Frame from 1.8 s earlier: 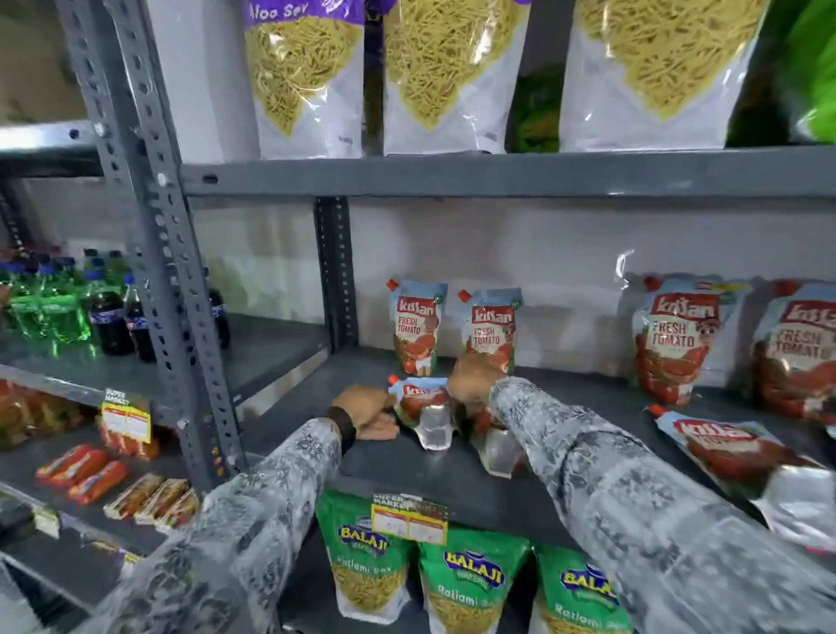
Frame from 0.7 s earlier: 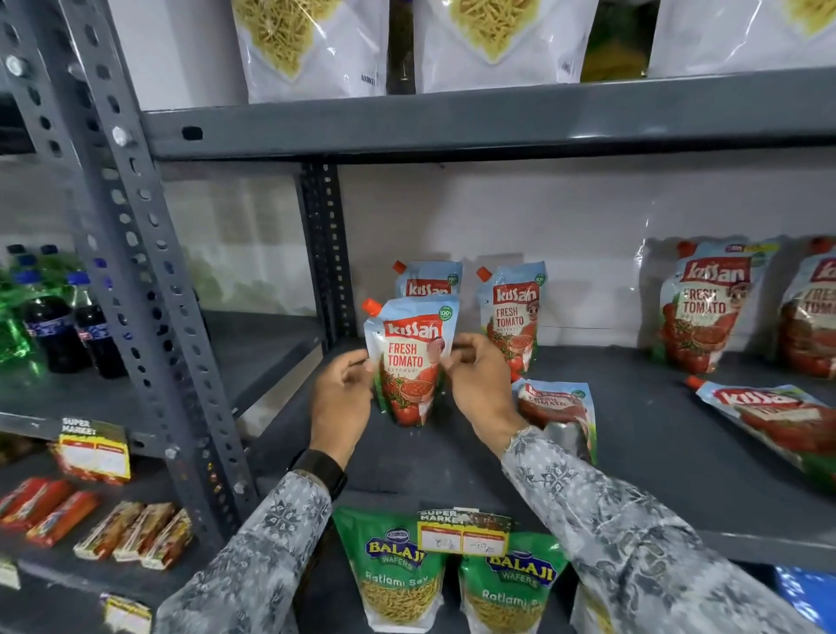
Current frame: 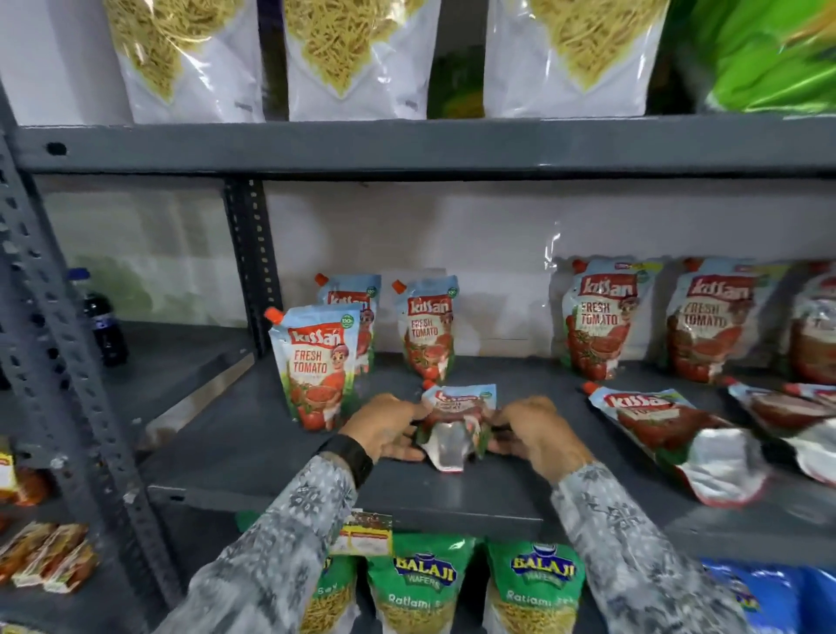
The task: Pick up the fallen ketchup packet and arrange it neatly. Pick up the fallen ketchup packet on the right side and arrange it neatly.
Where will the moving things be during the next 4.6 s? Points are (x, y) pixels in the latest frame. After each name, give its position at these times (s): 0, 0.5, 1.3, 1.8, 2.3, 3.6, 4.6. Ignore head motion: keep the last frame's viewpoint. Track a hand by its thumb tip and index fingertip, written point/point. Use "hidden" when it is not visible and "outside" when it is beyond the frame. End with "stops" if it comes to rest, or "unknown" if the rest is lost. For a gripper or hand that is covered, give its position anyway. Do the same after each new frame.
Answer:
small Kissan ketchup pouch: (456, 422) (435, 356) (429, 372) stops
large Kissan ketchup pouch: (679, 441) (679, 441) (679, 441) (679, 441) (659, 415) (637, 352) (637, 352)
large Kissan ketchup pouch: (793, 424) (793, 424) (793, 424) (793, 424) (793, 424) (793, 424) (784, 377)
left hand: (434, 405)/(427, 421) (414, 376)/(408, 369) (390, 382)/(386, 370) (632, 417)/(618, 433) (661, 406)/(644, 406) (726, 388)/(724, 374) (803, 389)/(776, 367)
right hand: (486, 423)/(482, 419) (470, 361)/(467, 360) (495, 383)/(491, 370) (733, 400)/(727, 396) (689, 389)/(686, 389) outside outside/(832, 381)

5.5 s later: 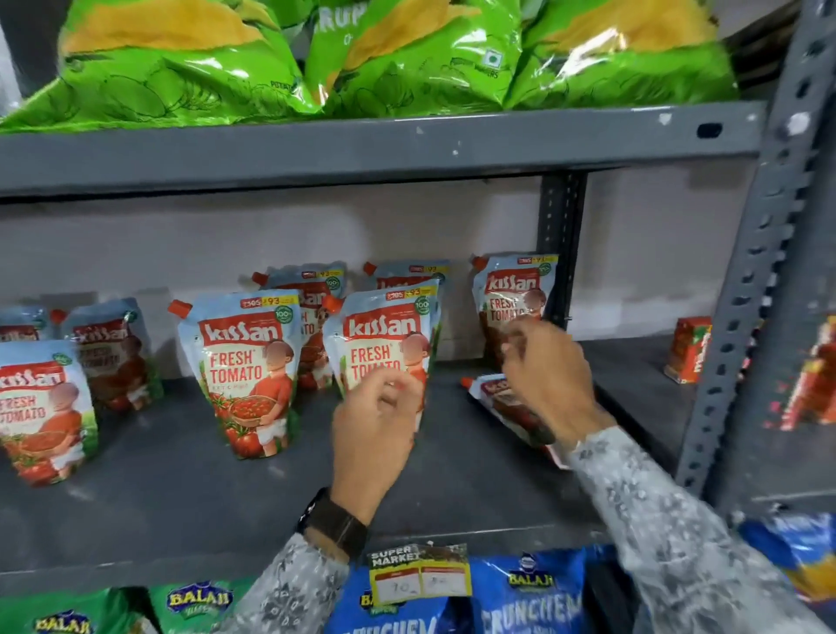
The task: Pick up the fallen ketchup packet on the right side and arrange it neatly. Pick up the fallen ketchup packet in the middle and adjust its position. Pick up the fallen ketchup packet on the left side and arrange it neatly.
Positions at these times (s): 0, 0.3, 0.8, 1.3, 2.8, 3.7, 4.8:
large Kissan ketchup pouch: (384, 353) (384, 353) (384, 353) (384, 353) (388, 362) (427, 370) (417, 372)
large Kissan ketchup pouch: (517, 414) (542, 418) (515, 367) (506, 368) (553, 365) stops
left hand: (415, 385)/(417, 390) (526, 401)/(510, 415) (503, 377)/(488, 359) (494, 417)/(477, 371) (377, 422)/(357, 379) (412, 430)/(400, 385) (396, 426)/(388, 383)
right hand: (510, 349)/(507, 335) (547, 386)/(553, 388) (528, 358)/(538, 342) (507, 413)/(532, 369) (394, 427)/(418, 372) (426, 425)/(443, 386) (419, 438)/(434, 391)

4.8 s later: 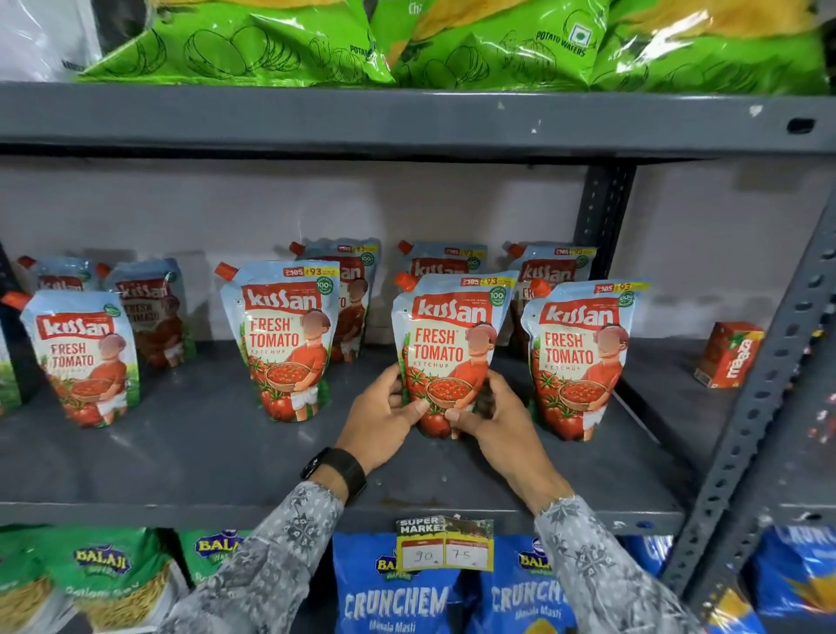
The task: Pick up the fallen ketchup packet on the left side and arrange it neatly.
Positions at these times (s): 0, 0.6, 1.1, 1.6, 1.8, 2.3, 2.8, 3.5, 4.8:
small Kissan ketchup pouch: (81, 357) (81, 357) (81, 357) (81, 357) (81, 357) (81, 357) (67, 359) (8, 363) (8, 363)
large Kissan ketchup pouch: (283, 339) (283, 339) (316, 350) (308, 350) (308, 348) (315, 352) stops
left hand: (425, 403)/(420, 361) (264, 391)/(233, 343) (297, 416)/(293, 371) (293, 412)/(287, 364) (291, 413)/(283, 363) (25, 405)/(19, 381) (42, 402)/(45, 367) outside outside
right hand: (447, 417)/(463, 373) (285, 409)/(337, 352) (320, 414)/(347, 370) (317, 416)/(342, 362) (310, 416)/(343, 362) (168, 417)/(174, 385) (70, 407)/(101, 378) outside outside

